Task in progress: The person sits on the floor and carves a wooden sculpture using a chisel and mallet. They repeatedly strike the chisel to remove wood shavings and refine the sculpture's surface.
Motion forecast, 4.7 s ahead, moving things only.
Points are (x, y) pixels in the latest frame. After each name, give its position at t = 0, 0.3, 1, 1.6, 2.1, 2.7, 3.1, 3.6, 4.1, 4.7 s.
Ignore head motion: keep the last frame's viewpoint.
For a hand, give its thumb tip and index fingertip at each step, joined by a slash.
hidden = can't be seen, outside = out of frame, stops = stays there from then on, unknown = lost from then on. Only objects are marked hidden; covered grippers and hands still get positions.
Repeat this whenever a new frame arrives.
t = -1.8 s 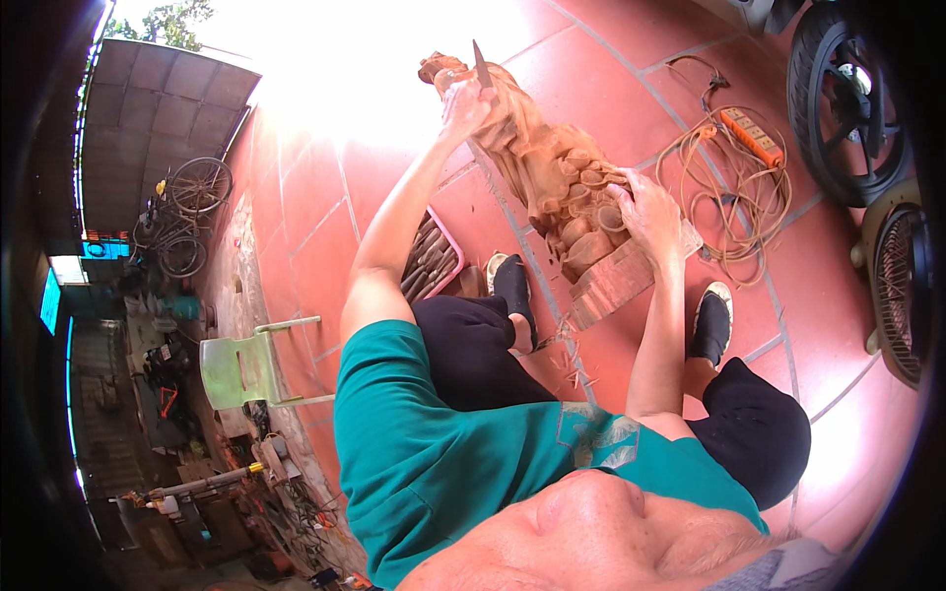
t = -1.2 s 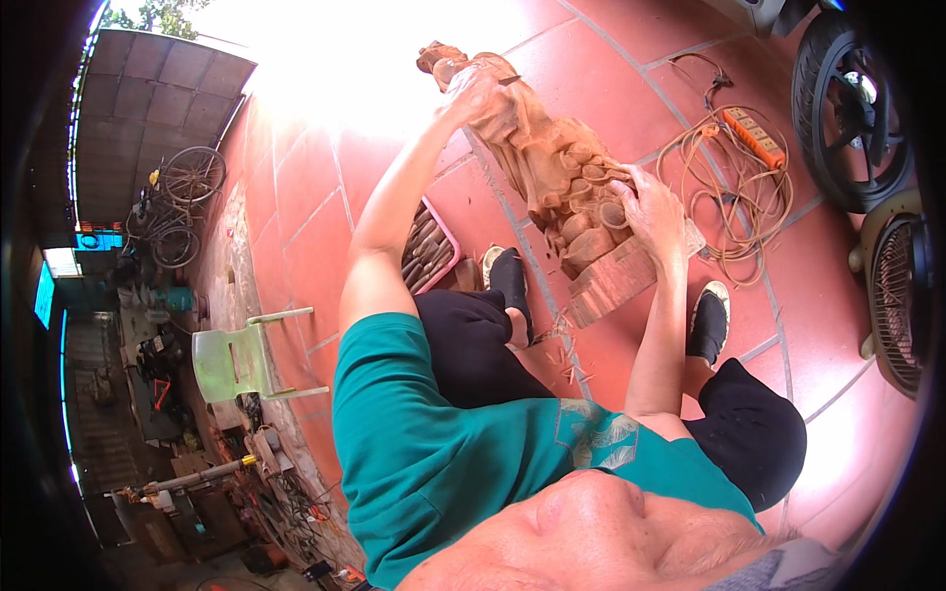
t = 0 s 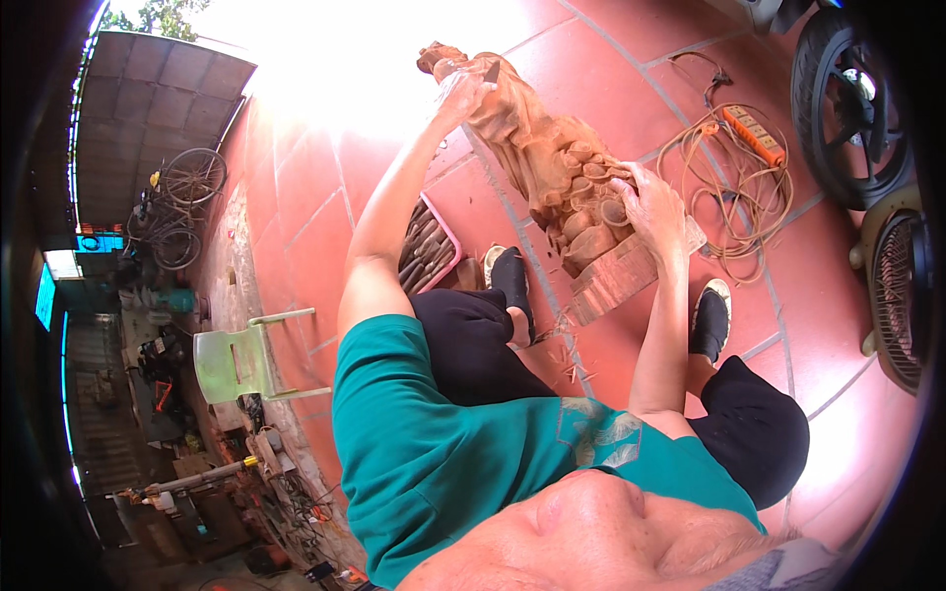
flat pointed metal carving blade: (489, 77) (472, 86) (422, 92) (431, 143) (442, 140) (461, 135) (470, 142) (475, 138) (474, 121) (487, 122)
left hand: (489, 85)/(483, 81) (479, 98)/(477, 93) (446, 99)/(446, 102) (439, 125)/(441, 119) (459, 125)/(455, 117) (469, 127)/(459, 118) (476, 129)/(467, 115) (483, 134)/(476, 119) (483, 125)/(481, 112) (490, 121)/(490, 109)

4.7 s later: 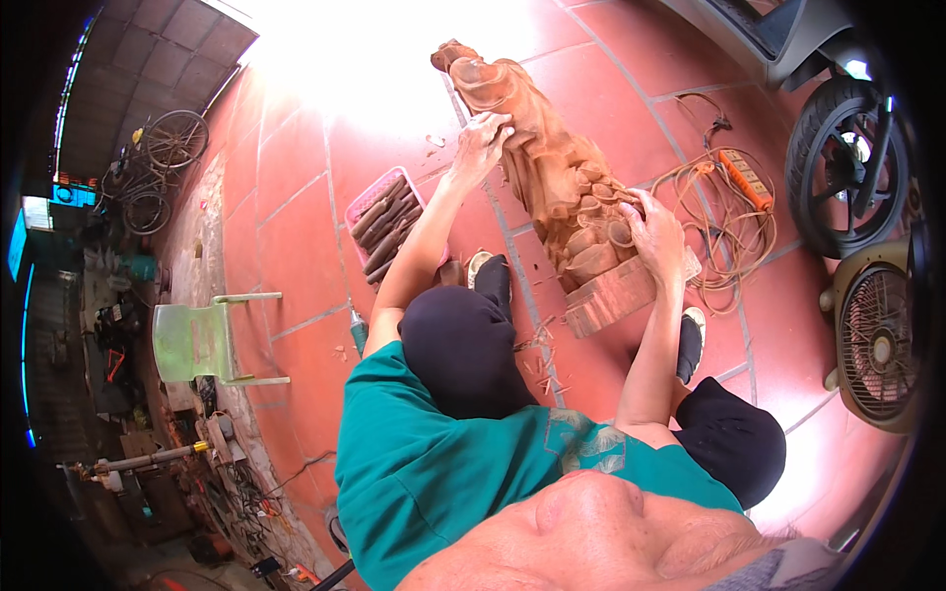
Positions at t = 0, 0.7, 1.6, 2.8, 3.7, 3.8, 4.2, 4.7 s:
flat pointed metal carving blade: (501, 127) (509, 130) (451, 127) (448, 112) (455, 96) (456, 95) (461, 74) (474, 73)
left hand: (505, 126)/(507, 115) (512, 120)/(511, 111) (466, 124)/(465, 112) (475, 112)/(478, 105) (481, 101)/(486, 93) (480, 97)/(483, 90) (484, 79)/(481, 74) (495, 81)/(491, 77)

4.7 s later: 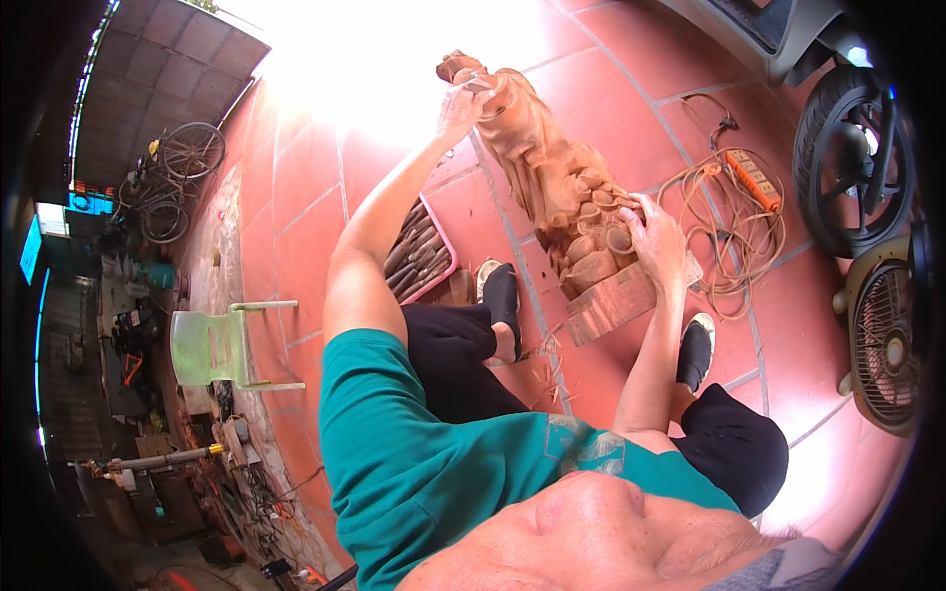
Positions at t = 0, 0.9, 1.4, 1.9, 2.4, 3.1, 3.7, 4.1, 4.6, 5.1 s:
flat pointed metal carving blade: (473, 84) (475, 85) (485, 80) (495, 76) (494, 74) (474, 73) (469, 67) (498, 70) stops
left hand: (494, 92)/(490, 87) (497, 89)/(487, 96) (511, 93)/(497, 97) (504, 86)/(491, 96) (502, 84)/(484, 92) (501, 80)/(495, 90) (491, 71)/(484, 87) (513, 83)/(493, 90) (508, 80)/(487, 88) (504, 79)/(489, 90)

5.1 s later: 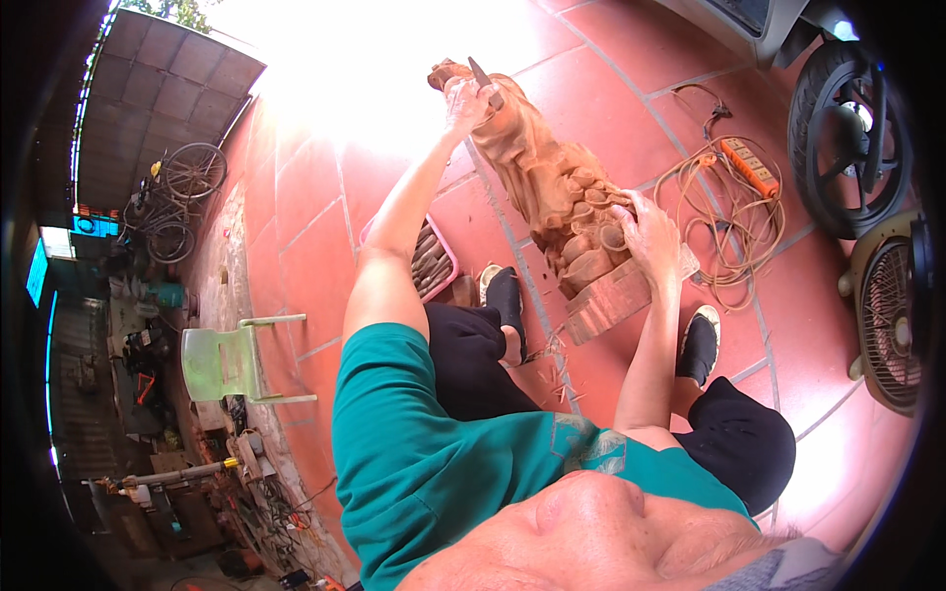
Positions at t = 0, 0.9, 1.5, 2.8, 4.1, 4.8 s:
flat pointed metal carving blade: (483, 80) (467, 88) (457, 99) (438, 105) (424, 115) (431, 109)
left hand: (492, 85)/(478, 96) (482, 91)/(475, 98) (472, 104)/(465, 111) (460, 108)/(462, 113) (446, 114)/(443, 118) (449, 108)/(444, 118)
right hand: (617, 208)/(623, 192) (617, 207)/(623, 193) (614, 208)/(620, 192) (617, 206)/(623, 192) (613, 206)/(620, 192) (645, 203)/(649, 187)

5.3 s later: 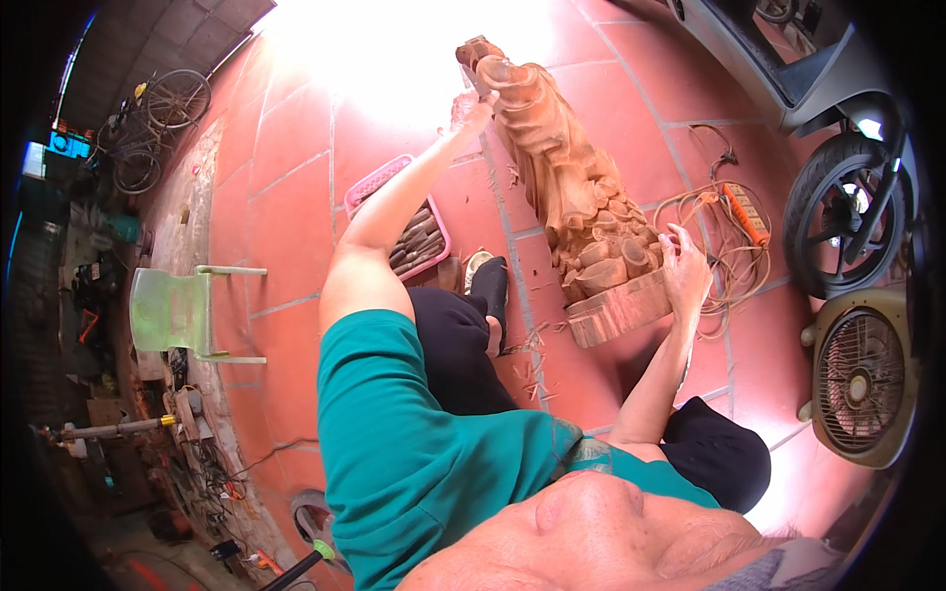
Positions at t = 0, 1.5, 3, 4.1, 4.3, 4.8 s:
flat pointed metal carving blade: (477, 84) (522, 55) (533, 81) (550, 70) (559, 80) (522, 81)
left hand: (497, 93)/(485, 101) (527, 76)/(521, 80) (548, 96)/(524, 107) (566, 83)/(543, 90) (563, 90)/(549, 94) (537, 93)/(534, 92)

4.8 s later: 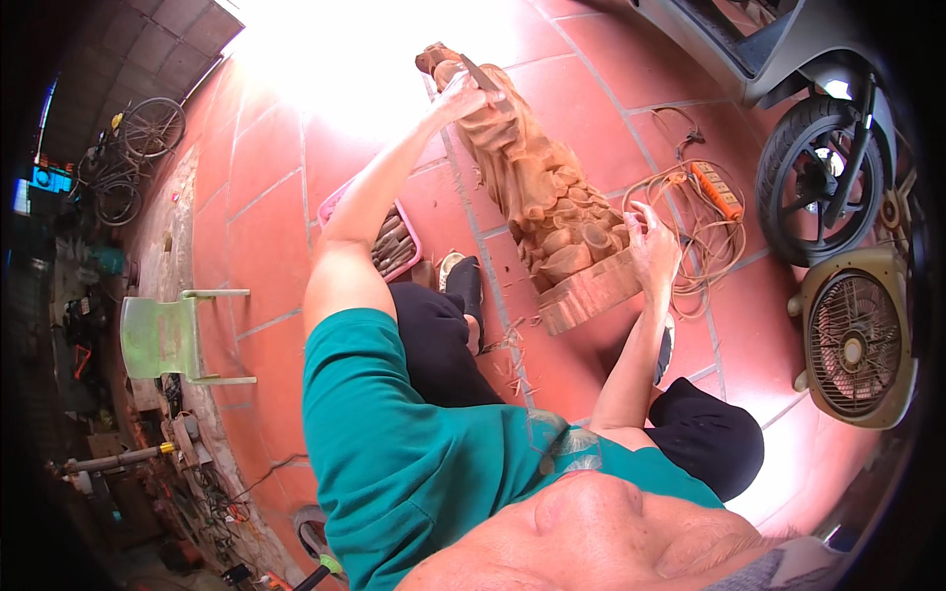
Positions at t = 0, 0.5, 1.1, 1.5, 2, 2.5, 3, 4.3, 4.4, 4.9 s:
flat pointed metal carving blade: (485, 83) (506, 90) (489, 77) (511, 77) (539, 77) (541, 70) (544, 69) (523, 74) stops
left hand: (499, 93)/(498, 92) (527, 103)/(510, 111) (505, 96)/(500, 99) (526, 106)/(511, 112) (535, 87)/(525, 83) (528, 89)/(526, 89) (529, 93)/(526, 88) (513, 93)/(500, 87) (509, 92)/(495, 86) (515, 93)/(492, 91)

